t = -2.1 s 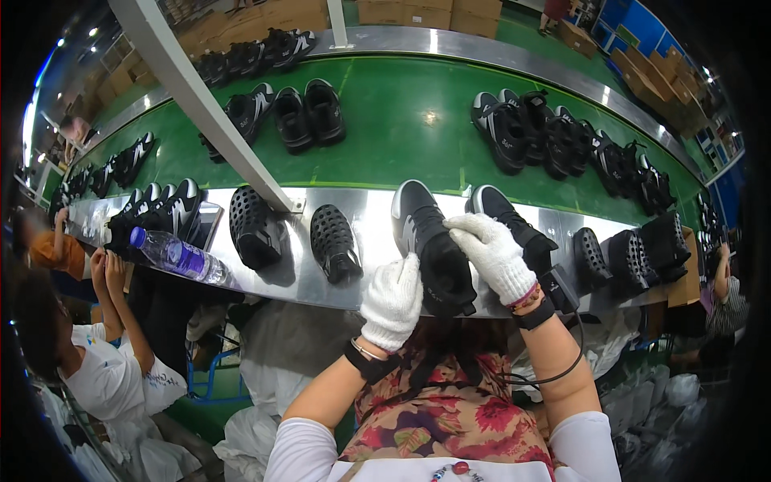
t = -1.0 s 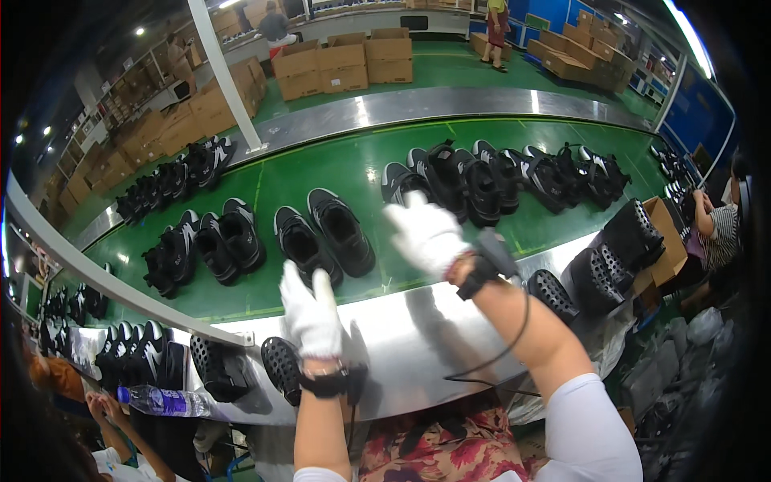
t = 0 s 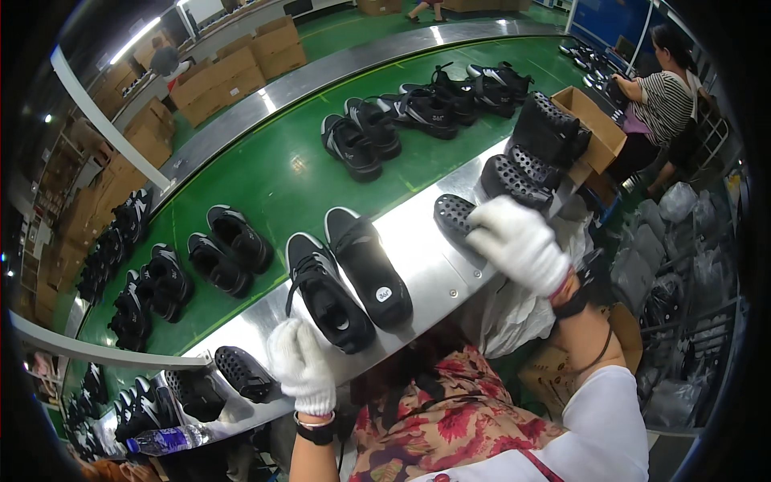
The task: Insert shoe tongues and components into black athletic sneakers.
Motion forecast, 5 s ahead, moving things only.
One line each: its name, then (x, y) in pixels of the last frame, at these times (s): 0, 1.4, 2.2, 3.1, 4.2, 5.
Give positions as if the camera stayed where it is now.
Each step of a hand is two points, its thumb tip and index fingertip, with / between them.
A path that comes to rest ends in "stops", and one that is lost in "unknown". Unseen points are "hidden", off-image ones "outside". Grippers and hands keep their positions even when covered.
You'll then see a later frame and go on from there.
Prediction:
black perforated plastic shoe insert: (459, 222) (413, 268) (379, 253) hidden hidden hidden
left hand: (315, 327)/(303, 319) (349, 246)/(301, 212) (345, 257)/(342, 233) (338, 278)/(328, 251) (351, 288)/(347, 275) (245, 375)/(234, 371)
right hand: (476, 243)/(473, 227) (406, 287)/(408, 264) (375, 270)/(385, 238) (398, 281)/(376, 273) (386, 297)/(378, 262) (254, 375)/(243, 367)

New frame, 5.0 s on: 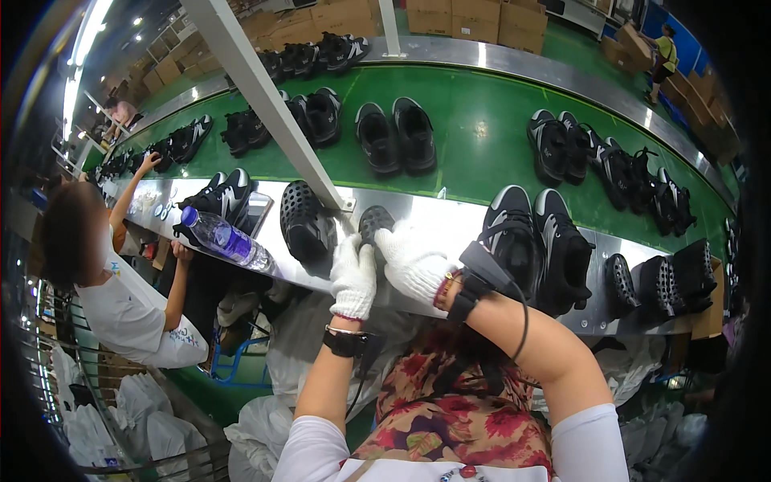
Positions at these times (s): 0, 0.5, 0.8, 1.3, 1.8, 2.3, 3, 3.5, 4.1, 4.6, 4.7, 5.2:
black sneaker with grey toe: (511, 247) (511, 247) (511, 247) (512, 251) (504, 260) (498, 253) (501, 257) (503, 258) (498, 219) (445, 135) stops
black sneaker with grey toe: (561, 251) (561, 251) (561, 251) (561, 251) (561, 251) (561, 251) (561, 251) (561, 251) (528, 215) (477, 134) stops
black sneaker with grey toe: (548, 147) (548, 147) (548, 147) (548, 147) (548, 147) (548, 147) (548, 147) (548, 147) (548, 147) (548, 147) (516, 124) (516, 171)
black sneaker with grey toe: (575, 146) (575, 146) (575, 146) (575, 146) (575, 146) (575, 146) (575, 146) (575, 146) (575, 146) (575, 146) (547, 120) (548, 175)
black perforated plastic shoe insert: (377, 235) (405, 240) (535, 229) (577, 302) (516, 263) hidden hidden hidden hidden hidden hidden hidden
left hand: (368, 248)/(357, 237) (386, 222)/(389, 209) (501, 233)/(508, 210) (503, 253)/(519, 228) (506, 250)/(504, 237) (503, 270)/(512, 257) (457, 269)/(461, 248) (463, 293)/(470, 269) (464, 250)/(446, 222) (447, 282)/(438, 258) (451, 282)/(445, 258) (455, 270)/(451, 247)
right hand: (391, 254)/(387, 241) (425, 296)/(439, 245) (538, 262)/(564, 226) (583, 314)/(594, 294) (507, 261)/(524, 252) (500, 260)/(511, 246) (518, 252)/(511, 241) (548, 261)/(546, 246) (493, 281)/(492, 261) (482, 147)/(486, 118) (522, 149)/(531, 122) (520, 194)/(525, 185)

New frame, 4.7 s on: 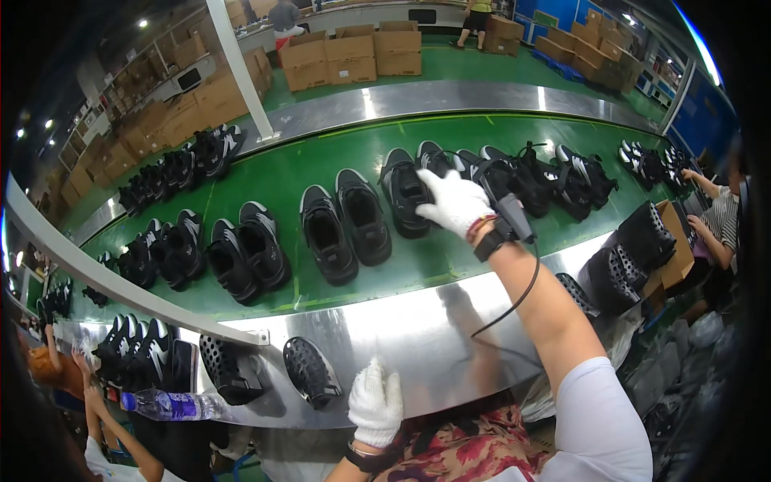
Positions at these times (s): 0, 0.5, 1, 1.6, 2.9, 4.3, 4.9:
black sneaker with grey toe: (405, 193) (418, 249) (447, 326) (471, 332) (435, 320) stops
black sneaker with grey toe: (438, 172) (453, 236) (491, 310) (491, 310) (488, 319) (493, 335) (488, 332)
black perforated plastic shoe insert: (575, 294) (575, 294) (569, 300) (576, 292) (503, 323) hidden hidden
left hand: (394, 377)/(377, 359) (392, 369)/(379, 349) (426, 362)/(413, 345) (499, 373)/(460, 319) (491, 306)/(484, 296) (463, 346)/(471, 330) (483, 350)/(476, 331)
right hand: (421, 210)/(423, 174) (432, 266)/(435, 251) (594, 309)/(595, 296) (602, 333)/(609, 319) (521, 344)/(523, 310) (520, 316)/(514, 316) (500, 348)/(502, 321)

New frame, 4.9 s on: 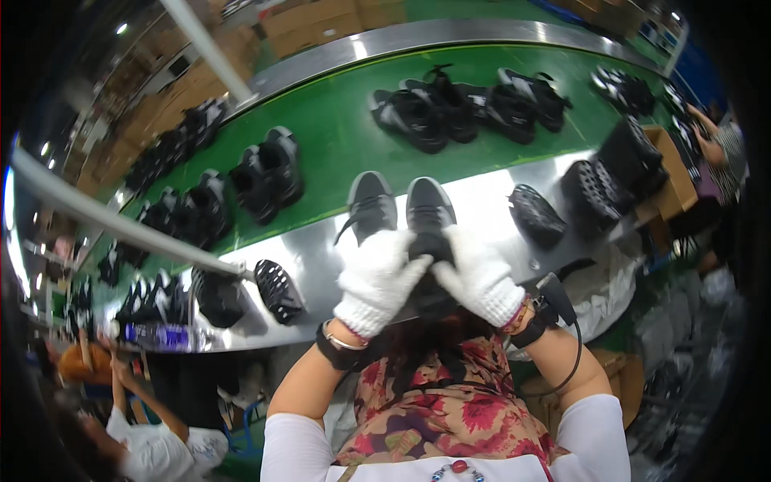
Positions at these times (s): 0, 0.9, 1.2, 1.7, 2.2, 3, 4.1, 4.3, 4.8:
black sneaker with grey toe: (375, 229) (375, 229) (375, 229) (374, 236) (375, 250) (368, 255) (367, 255) (367, 255) (332, 246)
black sneaker with grey toe: (432, 245) (438, 214) (438, 214) (438, 214) (438, 214) (438, 214) (438, 214) (438, 214) (366, 212)
black perforated plastic shoe insert: (278, 290) (271, 284) (272, 301) (460, 247) (413, 283) hidden hidden hidden hidden
left hand: (420, 259)/(410, 239) (263, 297)/(251, 290) (242, 286)/(248, 279) (376, 267)/(371, 237) (377, 245)/(372, 230) (368, 259)/(359, 232) (354, 297)/(345, 278) (357, 284)/(332, 258) (343, 290)/(312, 264)
right hand: (446, 262)/(448, 234) (299, 303)/(287, 292) (301, 338)/(289, 291) (464, 270)/(470, 225) (428, 293)/(430, 255) (391, 250)/(389, 228) (412, 231)/(404, 213) (453, 277)/(452, 224) (371, 290)/(361, 272)

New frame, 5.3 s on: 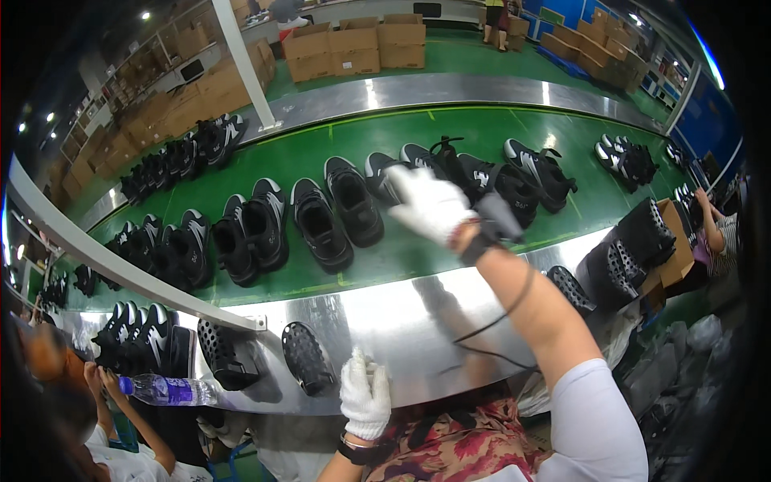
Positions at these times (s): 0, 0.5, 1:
black sneaker with grey toe: (395, 183) (398, 215) (447, 307)
black sneaker with grey toe: (441, 170) (431, 190) (507, 297)
left hand: (378, 371)/(358, 345) (387, 364)/(375, 340) (437, 334)/(413, 308)
right hand: (397, 215)/(394, 176) (416, 233)/(422, 219) (541, 335)/(541, 314)

